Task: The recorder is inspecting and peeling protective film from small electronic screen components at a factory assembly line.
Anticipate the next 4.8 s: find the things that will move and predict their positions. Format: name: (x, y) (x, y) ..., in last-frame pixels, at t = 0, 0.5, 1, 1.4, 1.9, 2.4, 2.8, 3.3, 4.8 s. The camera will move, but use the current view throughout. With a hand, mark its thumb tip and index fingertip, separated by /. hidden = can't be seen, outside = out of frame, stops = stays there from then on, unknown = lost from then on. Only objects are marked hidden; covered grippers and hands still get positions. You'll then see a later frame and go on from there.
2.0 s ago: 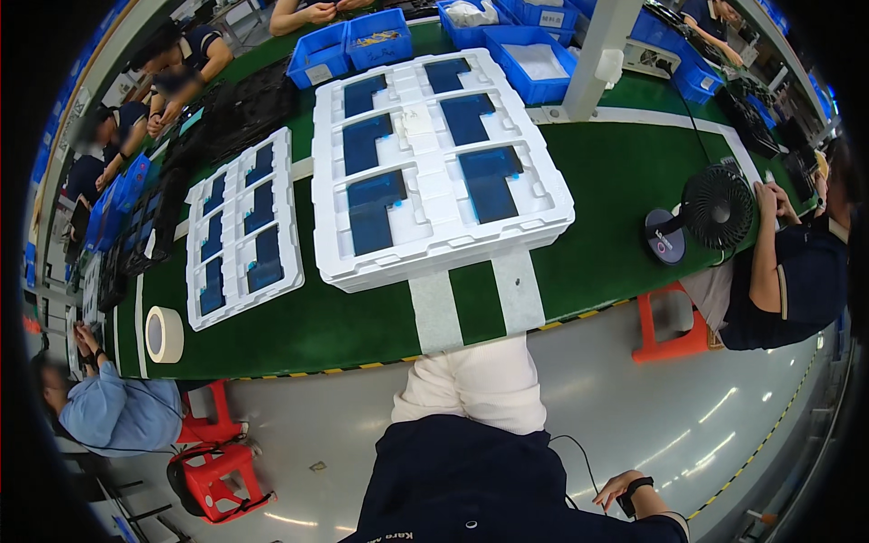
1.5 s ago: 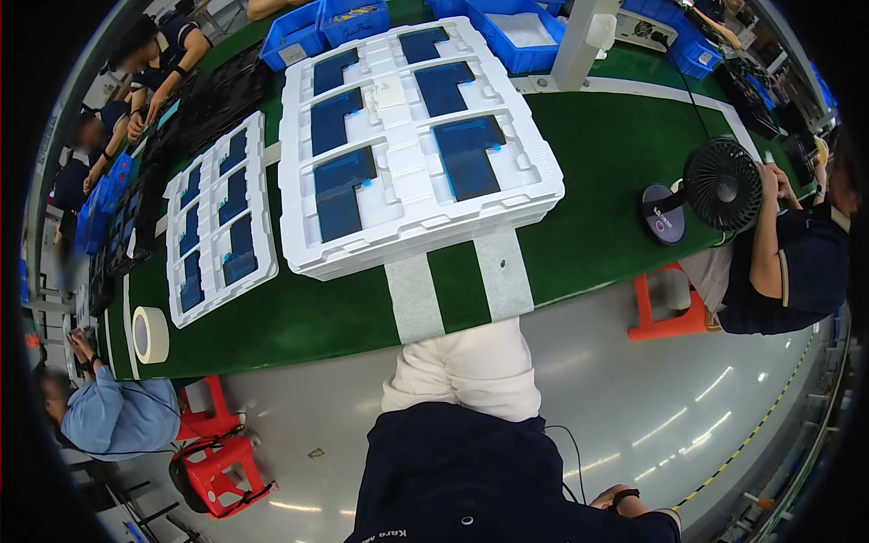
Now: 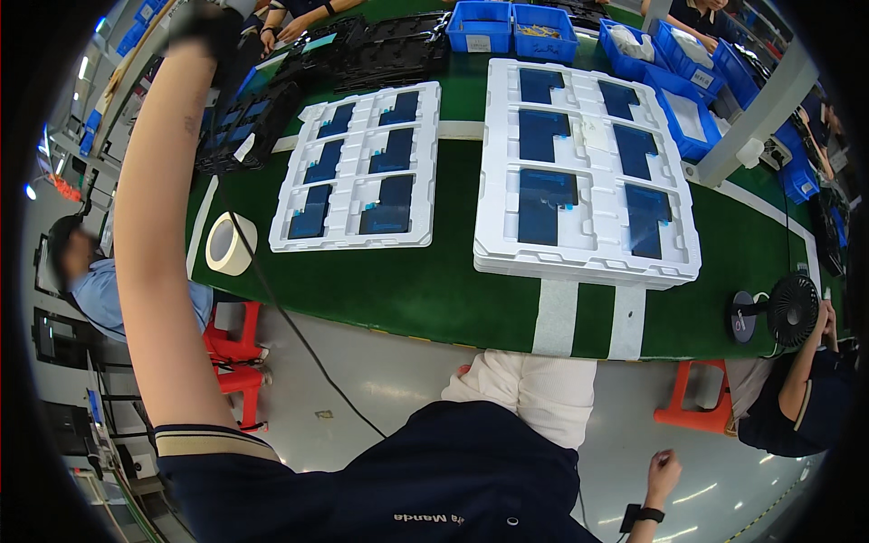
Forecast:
tweezers with taped handle: hidden (609, 389) (494, 404) (506, 404) hidden hidden hidden hidden hidden
right hand: (659, 455)/(663, 457) (591, 389)/(596, 377) (491, 412)/(450, 369) (502, 414)/(465, 372) (491, 440)/(440, 398) (512, 434)/(470, 376) (669, 453)/(664, 402) (703, 445)/(714, 404) outside

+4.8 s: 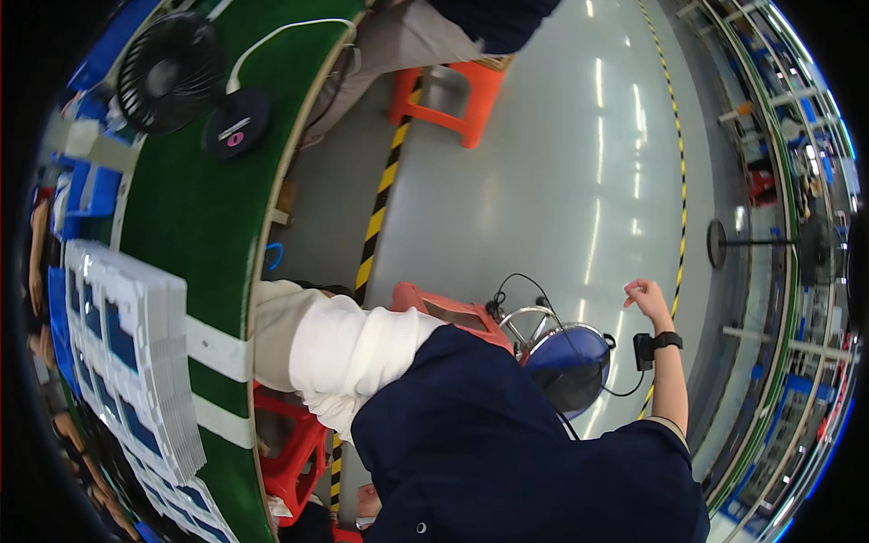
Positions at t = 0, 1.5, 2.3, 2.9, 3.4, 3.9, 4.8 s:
left hand: (379, 492)/(379, 485) (385, 474)/(382, 471) (443, 452)/(442, 451) (446, 449)/(445, 450) (436, 468)/(436, 469) outside (113, 472)/(105, 449)
right hand: (627, 289)/(625, 291) (566, 324)/(567, 305) (548, 324)/(549, 312) (543, 320)/(545, 311) (529, 267)/(533, 260) (254, 212)/(233, 229) (93, 278)/(97, 260)

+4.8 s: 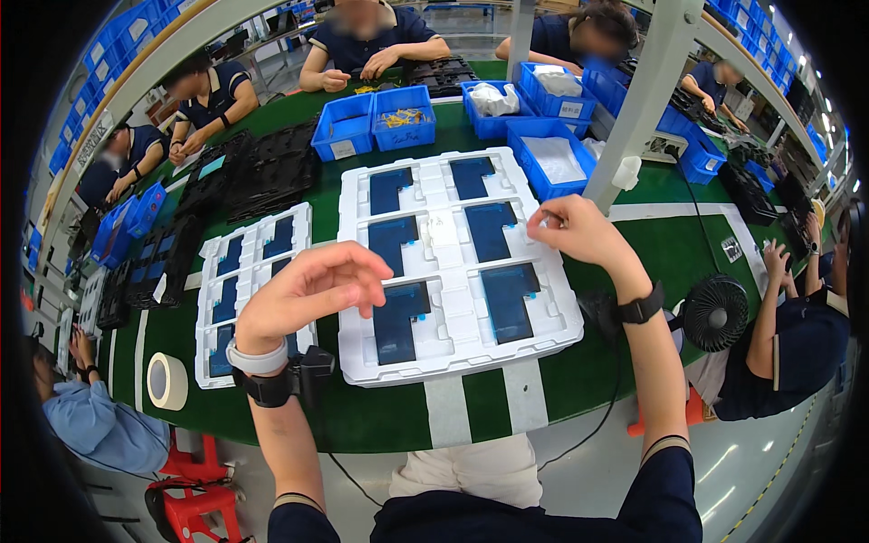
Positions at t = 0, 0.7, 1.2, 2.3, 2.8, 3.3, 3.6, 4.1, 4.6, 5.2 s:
tweezers with taped handle: hidden hidden hidden hidden hidden (528, 221) (546, 232) (541, 245) (557, 233) hidden
left hand: (361, 294)/(381, 276) (350, 240)/(360, 245) (368, 244)/(377, 247) (331, 262)/(337, 264) (362, 278)/(366, 255) (380, 293)/(383, 269) (385, 297)/(383, 266) (389, 307)/(385, 269) (393, 312)/(387, 274) (390, 303)/(384, 269)
right hand: (534, 233)/(538, 225) (503, 216)/(522, 215) (499, 195)/(502, 196) (528, 242)/(515, 228) (537, 248)/(529, 234) (520, 229)/(509, 213) (541, 242)/(524, 222) (535, 249)/(518, 228) (546, 243)/(533, 217) (547, 181)/(549, 171)

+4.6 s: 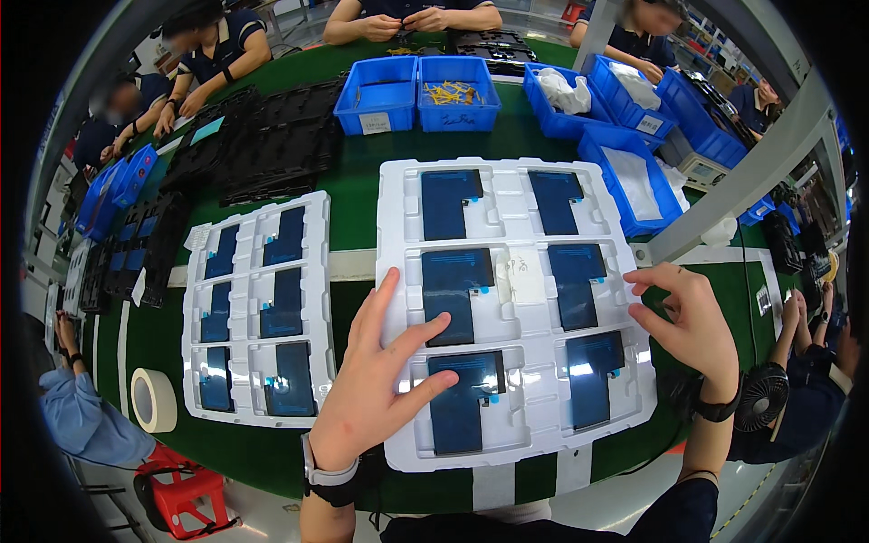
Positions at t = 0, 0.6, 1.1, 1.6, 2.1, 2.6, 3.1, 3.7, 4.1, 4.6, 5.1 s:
blue film-covered screen component: (554, 201) (554, 201) (555, 201) (551, 185) (637, 258) (677, 267) (685, 261) (692, 269) (696, 273) (675, 356) (582, 416)
tweezers with taped handle: (654, 301) hidden hidden hidden (669, 275) (700, 306) (693, 307) (697, 314) (699, 317) (704, 355) (625, 372)
left hand: (449, 379)/(443, 326) (445, 366)/(440, 318) (440, 361)/(437, 315) (436, 361)/(435, 313) (427, 355)/(431, 310) (370, 348)/(376, 334) (454, 325)/(464, 290) (473, 363)/(469, 308) (477, 366)/(468, 305) (485, 369)/(478, 304) (523, 439)/(512, 347)
right hand: (639, 309)/(632, 276) (657, 237)/(657, 220) (568, 225)/(577, 223) (547, 203)/(553, 202) (641, 285)/(632, 259) (681, 283)/(674, 262) (684, 283)/(677, 259) (688, 292)/(683, 266) (692, 298)/(685, 271) (680, 354)/(678, 340) (614, 387)/(600, 373)

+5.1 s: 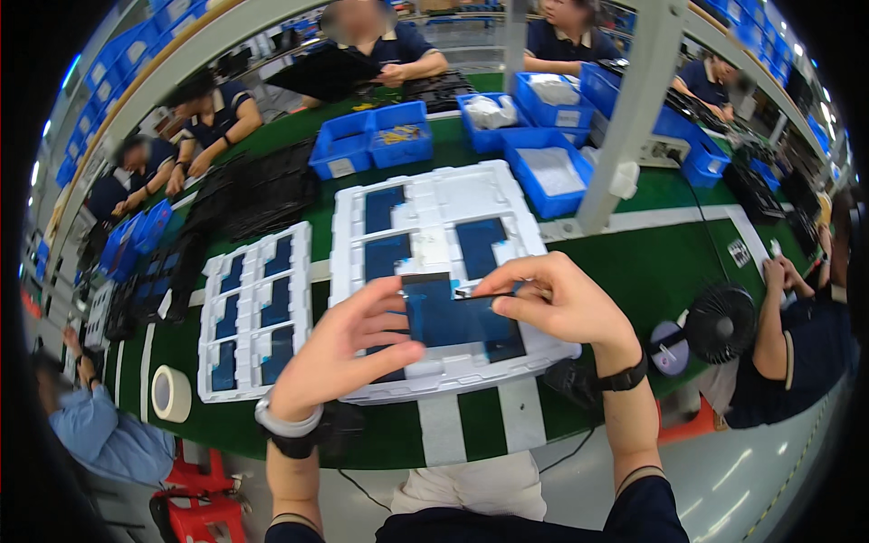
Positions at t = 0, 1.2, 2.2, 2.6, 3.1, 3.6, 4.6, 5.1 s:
blue film-covered screen component: (445, 312) (431, 314) (428, 318) (432, 319) (430, 319) (430, 320) (419, 319) (419, 318)
tweezers with taped handle: (505, 293) (500, 293) (479, 300) (532, 347) (551, 410) (539, 409) hidden hidden
left hand: (416, 346)/(405, 281) (434, 300)/(435, 289) (443, 310)/(437, 303) (439, 305)/(433, 299) (437, 300)/(430, 292) (436, 303)/(426, 289) (418, 300)/(398, 277) (420, 302)/(401, 279)
right hand: (498, 306)/(481, 296) (494, 259)/(478, 264) (468, 295)/(458, 288) (518, 354)/(514, 347) (539, 408)/(545, 405) (536, 407)/(548, 408) (652, 367)/(692, 349) (713, 345)/(744, 326)

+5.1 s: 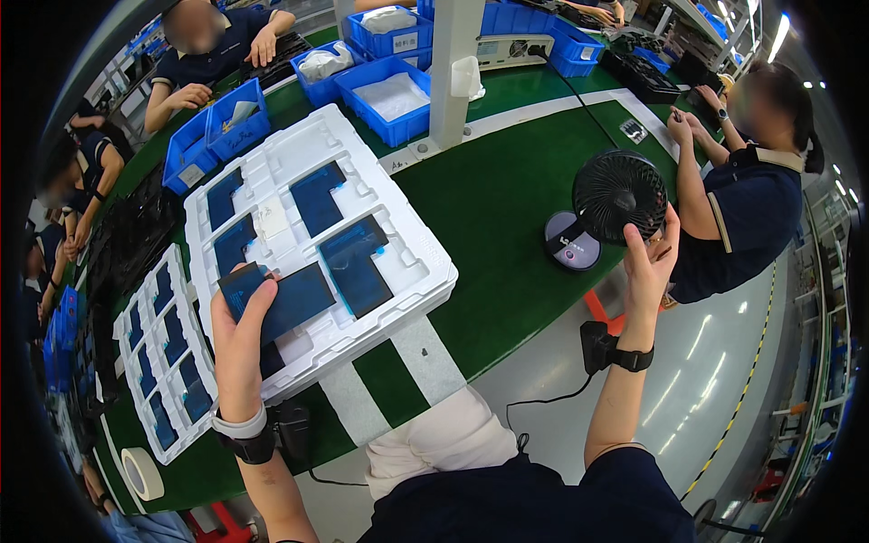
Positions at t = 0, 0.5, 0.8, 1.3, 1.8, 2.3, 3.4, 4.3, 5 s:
blue film-covered screen component: (278, 299) (280, 300) (280, 300) (285, 300) (288, 303) (287, 308) stops
tweezers with taped handle: hidden (666, 254) (612, 250) (398, 244) (321, 267) (327, 278) (324, 283) (319, 284) (339, 283)
left hand: (267, 283)/(251, 266) (271, 282)/(256, 268) (270, 283)/(256, 268) (286, 290)/(271, 272) (296, 292)/(289, 285) (298, 296)/(291, 289) (304, 302)/(296, 295) stops
right hand: (627, 226)/(659, 198) (630, 229)/(660, 199) (663, 238)/(679, 223) (381, 289)/(365, 247) (316, 270)/(312, 265) (320, 280)/(307, 271) (324, 283)/(313, 274) (321, 284)/(309, 274) (325, 292)/(322, 282)

